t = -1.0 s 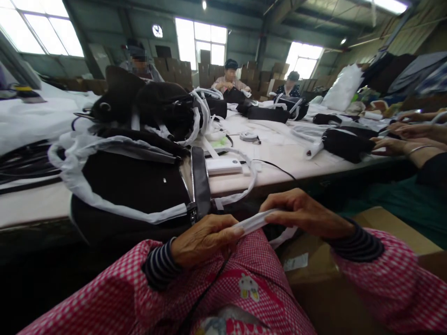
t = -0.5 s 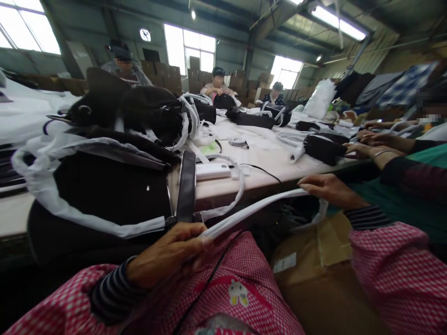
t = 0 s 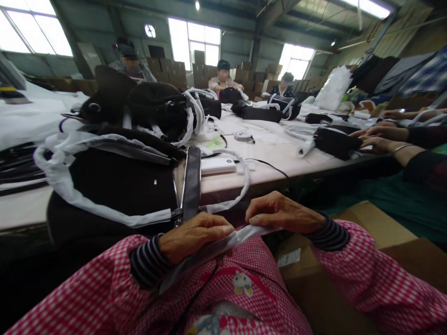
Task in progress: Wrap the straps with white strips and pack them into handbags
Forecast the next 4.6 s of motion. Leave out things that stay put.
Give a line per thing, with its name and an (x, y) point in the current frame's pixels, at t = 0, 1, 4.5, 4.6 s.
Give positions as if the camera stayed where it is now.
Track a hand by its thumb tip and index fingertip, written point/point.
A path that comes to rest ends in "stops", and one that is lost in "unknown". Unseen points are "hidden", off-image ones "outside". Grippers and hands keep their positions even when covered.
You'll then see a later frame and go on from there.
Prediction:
white-wrapped shoulder strap: (237, 236) (258, 222) (249, 203) (239, 194)
left hand: (239, 228)/(239, 244) (259, 219)/(257, 219) unknown
right hand: (249, 222)/(249, 226) (262, 223)/(280, 225) (258, 196)/(268, 206) (259, 180)/(264, 200)

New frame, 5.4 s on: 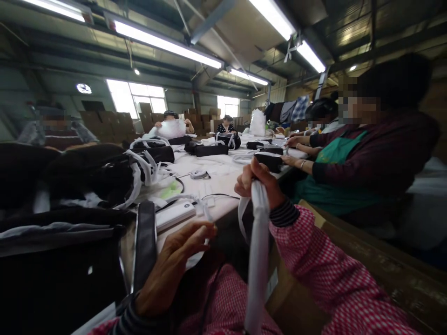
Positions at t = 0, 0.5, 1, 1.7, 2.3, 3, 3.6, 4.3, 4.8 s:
white-wrapped shoulder strap: (259, 228) (275, 199) (228, 186) (233, 197) (219, 213) (221, 227) (201, 215) (220, 262) (214, 275)
left hand: (209, 228)/(218, 225) (248, 263)/(247, 270) (202, 183)/(208, 186) (214, 233)/(216, 249) (204, 252)/(209, 268) (193, 293)/(196, 310) (155, 269)/(170, 263) (178, 250)/(196, 246) (176, 255)/(190, 250)
right hand: (254, 156)/(252, 188) (333, 136)/(316, 177) (228, 197)/(226, 180) (267, 172)/(262, 171) (243, 178)/(232, 177) (248, 180)/(244, 181) (235, 203)/(236, 210) (251, 277)/(261, 284) (242, 287)/(235, 276)

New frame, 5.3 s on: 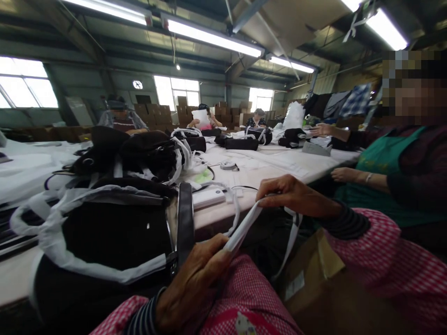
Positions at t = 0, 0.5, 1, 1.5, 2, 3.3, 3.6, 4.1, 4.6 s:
white-wrapped shoulder strap: (244, 226) (223, 225) (234, 218) (240, 231) (237, 229) (242, 240) (245, 248) (245, 254) (217, 231)
right hand: (258, 207)/(259, 209) (240, 220)/(244, 230) (238, 193)/(247, 199) (256, 181)/(265, 187) (270, 185)/(268, 180) (262, 230)/(265, 231) (262, 220)/(266, 226) (260, 231)/(265, 237) (236, 229)/(235, 245)

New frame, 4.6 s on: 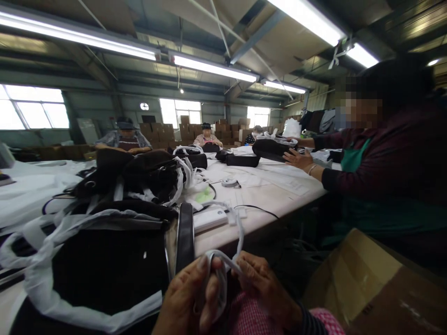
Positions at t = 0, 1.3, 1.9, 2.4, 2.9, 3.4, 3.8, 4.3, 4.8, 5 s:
white-wrapped shoulder strap: (219, 262) (219, 268) (225, 263) (230, 246) (216, 221) (219, 230) (226, 198) (251, 204) (262, 197) (263, 199)
left hand: (211, 258)/(220, 263) (213, 254)/(222, 275) (221, 226)/(220, 230) (231, 239)/(239, 274) (210, 205)/(230, 210) (239, 261)/(228, 250) (233, 210)/(223, 209) (248, 213)/(248, 211) (258, 204)/(261, 204) (257, 205)/(260, 204)
right hand: (241, 259)/(240, 279) (233, 260)/(225, 274) (238, 292)/(230, 296) (237, 232)/(239, 243) unknown

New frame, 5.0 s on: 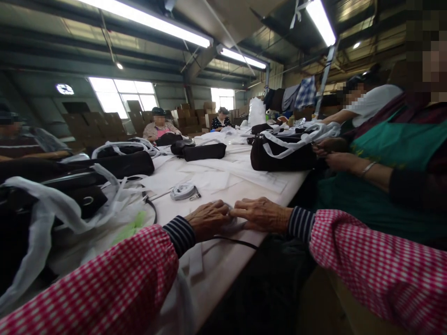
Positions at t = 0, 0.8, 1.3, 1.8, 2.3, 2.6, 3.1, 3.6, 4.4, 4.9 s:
white-wrapped shoulder strap: (231, 216) (225, 222) (228, 214) (227, 210) (181, 205) outside hidden outside outside hidden
left hand: (223, 230)/(229, 226) (215, 233)/(224, 229) (228, 229)/(223, 229) (234, 227)/(234, 217) (174, 223)/(178, 212) unknown
right hand: (242, 226)/(232, 218) (236, 230)/(229, 218) (237, 227)/(229, 217) (234, 220)/(230, 221) (180, 216)/(178, 209) outside unknown

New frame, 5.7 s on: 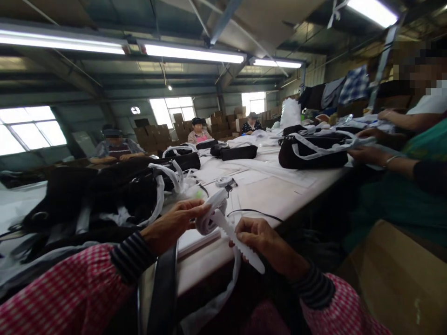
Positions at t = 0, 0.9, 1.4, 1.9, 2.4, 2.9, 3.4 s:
white-wrapped shoulder strap: (212, 211) (195, 228) (195, 233) (187, 233) (189, 233) (180, 235) (183, 234)
white serrated tie strip: (239, 244) (206, 267) (199, 235) (199, 221) (196, 219) (183, 223) (184, 228)
left hand: (213, 204)/(217, 213) (193, 234)/(182, 241) (196, 248)/(193, 252) (189, 239)/(190, 248) (187, 239)/(190, 232) (181, 227)/(171, 224) (184, 234)/(181, 232)
right hand: (235, 238)/(238, 239) (204, 257)/(196, 259) (195, 239)/(201, 246) (194, 229)/(199, 235) (190, 228)/(196, 235) (186, 234)/(187, 225) (186, 233)/(190, 238)

